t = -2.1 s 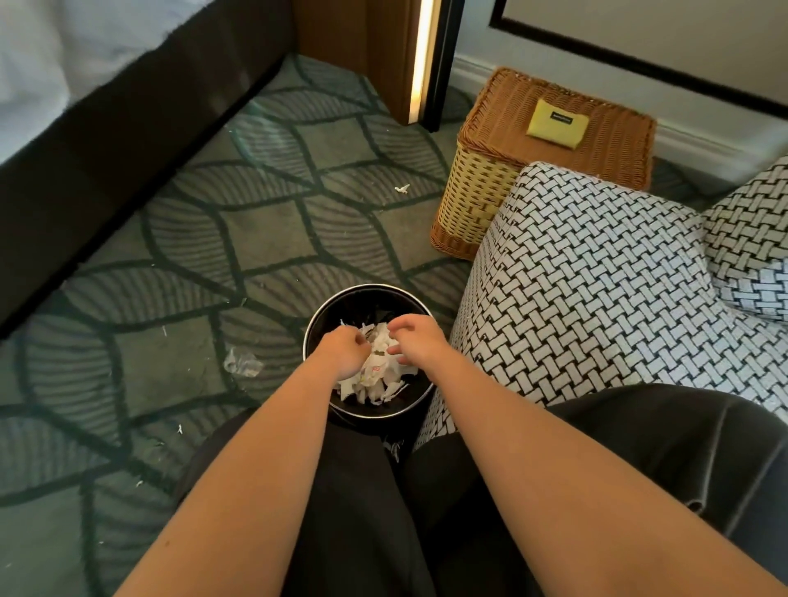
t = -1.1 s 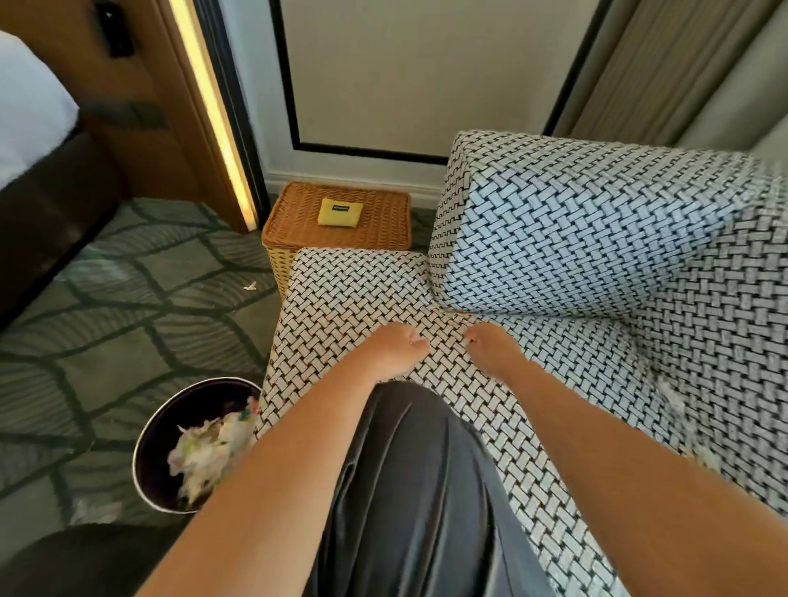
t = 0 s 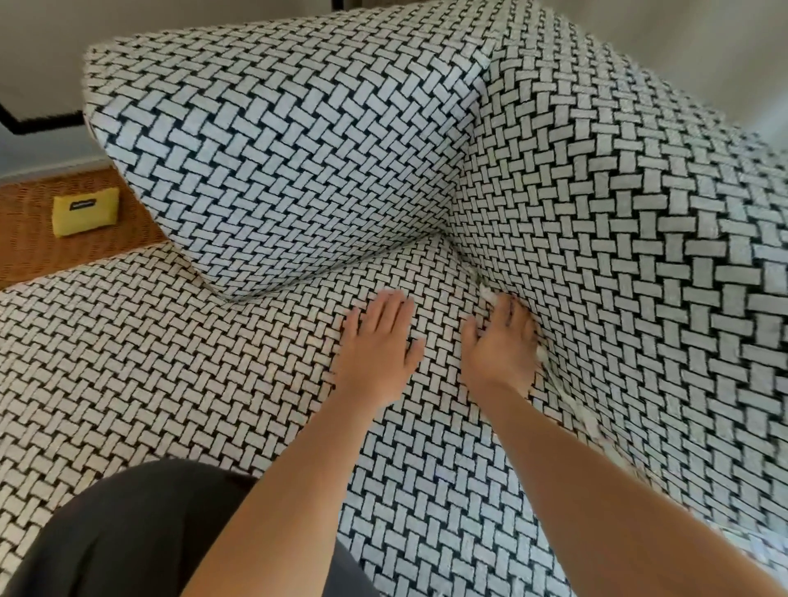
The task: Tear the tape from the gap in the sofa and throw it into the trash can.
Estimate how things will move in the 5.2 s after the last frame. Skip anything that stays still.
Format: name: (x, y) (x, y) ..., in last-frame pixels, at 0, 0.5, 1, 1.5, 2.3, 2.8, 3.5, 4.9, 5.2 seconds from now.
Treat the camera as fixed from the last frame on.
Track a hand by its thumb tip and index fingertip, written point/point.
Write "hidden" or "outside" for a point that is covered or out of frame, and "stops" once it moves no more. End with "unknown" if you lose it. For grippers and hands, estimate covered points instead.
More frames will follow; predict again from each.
crumpled tape scrap with colored print: hidden hidden hidden hidden (458, 277) (446, 305) (433, 364) outside outside
white tape strip: (547, 364) (547, 364) (547, 364) (547, 364) (547, 364) (546, 370) (564, 397) outside outside
left hand: (421, 333)/(407, 288) (463, 287)/(455, 251) (484, 278)/(465, 254) (468, 273)/(456, 251) (462, 276)/(458, 261) (453, 309)/(447, 285) (442, 368)/(432, 341) outside outside
right hand: (473, 316)/(509, 294) (474, 307)/(500, 296) (473, 308)/(488, 302) (476, 305)/(485, 307) (487, 310)/(488, 304) (487, 319)/(493, 302) (509, 355)/(497, 339) outside outside

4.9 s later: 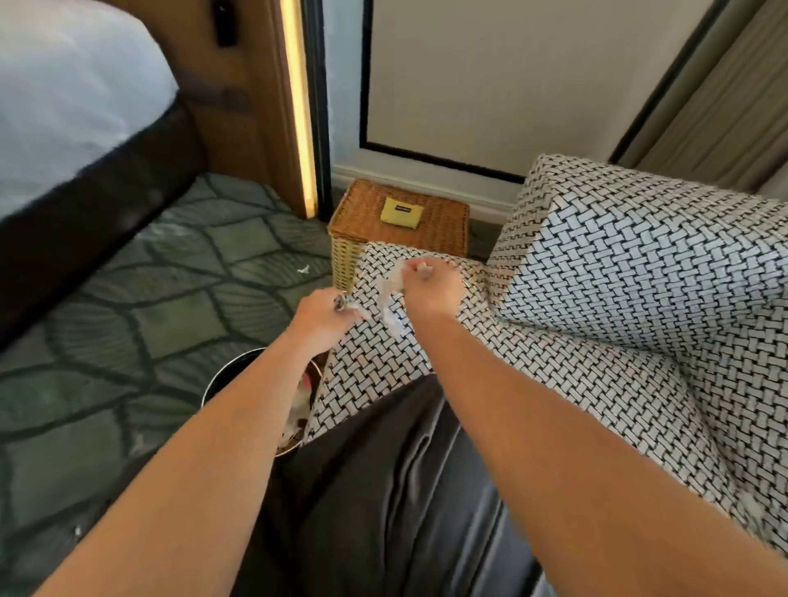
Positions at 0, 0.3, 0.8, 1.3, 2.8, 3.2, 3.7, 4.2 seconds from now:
crumpled tape scrap with colored print: (348, 304) (253, 324) (229, 367) hidden hidden hidden hidden hidden
white tape strip: (390, 295) (286, 305) (258, 350) (274, 382) hidden hidden hidden hidden
left hand: (363, 308)/(353, 319) (261, 328)/(251, 337) (230, 366)/(224, 378) (251, 386)/(243, 373) (596, 392)/(576, 393) (644, 505)/(627, 464) (673, 537)/(670, 480) (724, 540)/(732, 494)
right hand: (413, 267)/(404, 263) (303, 276)/(290, 275) (278, 333)/(268, 344) (282, 375)/(287, 366) (608, 412)/(595, 401) (718, 543)/(752, 529) (740, 546)/outside (764, 556)/(771, 543)

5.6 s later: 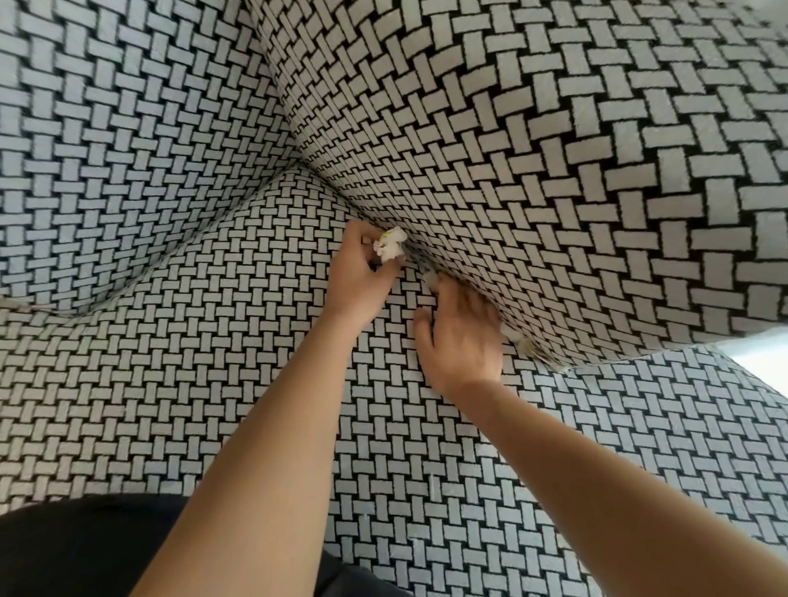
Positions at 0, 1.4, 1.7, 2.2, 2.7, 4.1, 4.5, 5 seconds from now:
small crumpled white tape wad: (390, 244) (246, 383) (13, 410) outside outside hidden hidden hidden
white tape strip: (430, 281) (320, 337) (157, 370) outside outside hidden hidden hidden
left hand: (400, 252)/(386, 233) (238, 369)/(255, 361) outside/(19, 371) outside outside outside outside (196, 372)/(207, 365)
right hand: (426, 308)/(436, 284) (334, 305)/(319, 341) (119, 303)/(106, 310) outside outside outside outside (297, 314)/(296, 276)

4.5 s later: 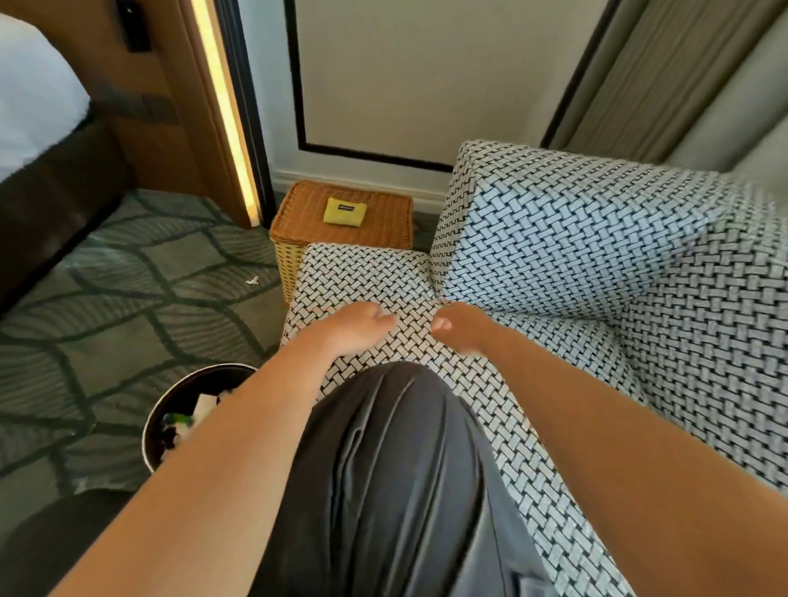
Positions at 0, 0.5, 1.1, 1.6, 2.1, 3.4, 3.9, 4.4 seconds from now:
left hand: (399, 314)/(387, 328) (544, 394)/(526, 392) (607, 473)/(598, 419) (643, 458)/(641, 414) (674, 432)/(673, 416) (686, 445)/(668, 441) (682, 438)/(674, 440) (672, 433)/(672, 436)
right hand: (435, 328)/(431, 327) (591, 409)/(595, 388) (671, 487)/(695, 471) (669, 462)/(695, 465) (673, 456)/(682, 460) (681, 462)/(685, 446) (683, 457)/(673, 444) (679, 458)/(674, 444)

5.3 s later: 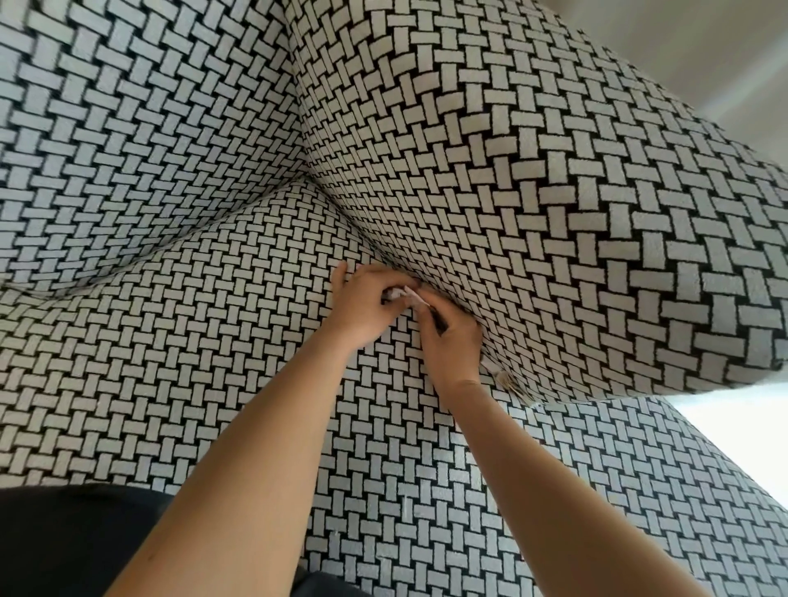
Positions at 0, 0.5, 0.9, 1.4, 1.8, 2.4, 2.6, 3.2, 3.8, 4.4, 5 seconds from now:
twisted white tape piece: (405, 294) (394, 290) (389, 287) (388, 284) (380, 297) (384, 323) (391, 325) (287, 334) outside outside outside
left hand: (410, 287)/(417, 279) (379, 282)/(384, 270) (370, 284)/(377, 275) (370, 276)/(374, 270) (359, 294)/(362, 281) (369, 346)/(364, 320) (369, 346)/(365, 336) (268, 340)/(269, 333) outside outside outside
right hand: (418, 303)/(411, 288) (418, 311)/(434, 291) (396, 288)/(414, 291) (399, 296)/(397, 287) (422, 298)/(420, 285) (411, 321)/(413, 305) (419, 327)/(416, 307) (315, 335)/(307, 326) outside outside outside

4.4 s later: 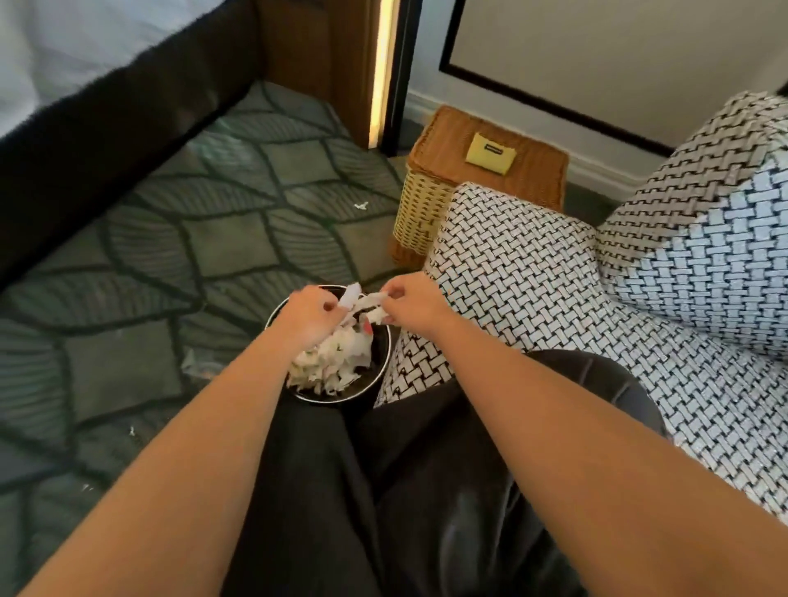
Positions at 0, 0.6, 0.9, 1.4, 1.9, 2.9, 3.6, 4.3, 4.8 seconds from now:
twisted white tape piece: (361, 300) (328, 315) hidden hidden hidden hidden hidden hidden hidden
left hand: (344, 305)/(327, 327) (317, 321)/(309, 332) (347, 327)/(344, 340) (480, 296)/(471, 317) outside outside outside outside outside
right hand: (382, 304)/(379, 310) (362, 310)/(351, 310) (375, 312)/(365, 311) (523, 306)/(511, 304) outside/(771, 452) outside outside outside outside

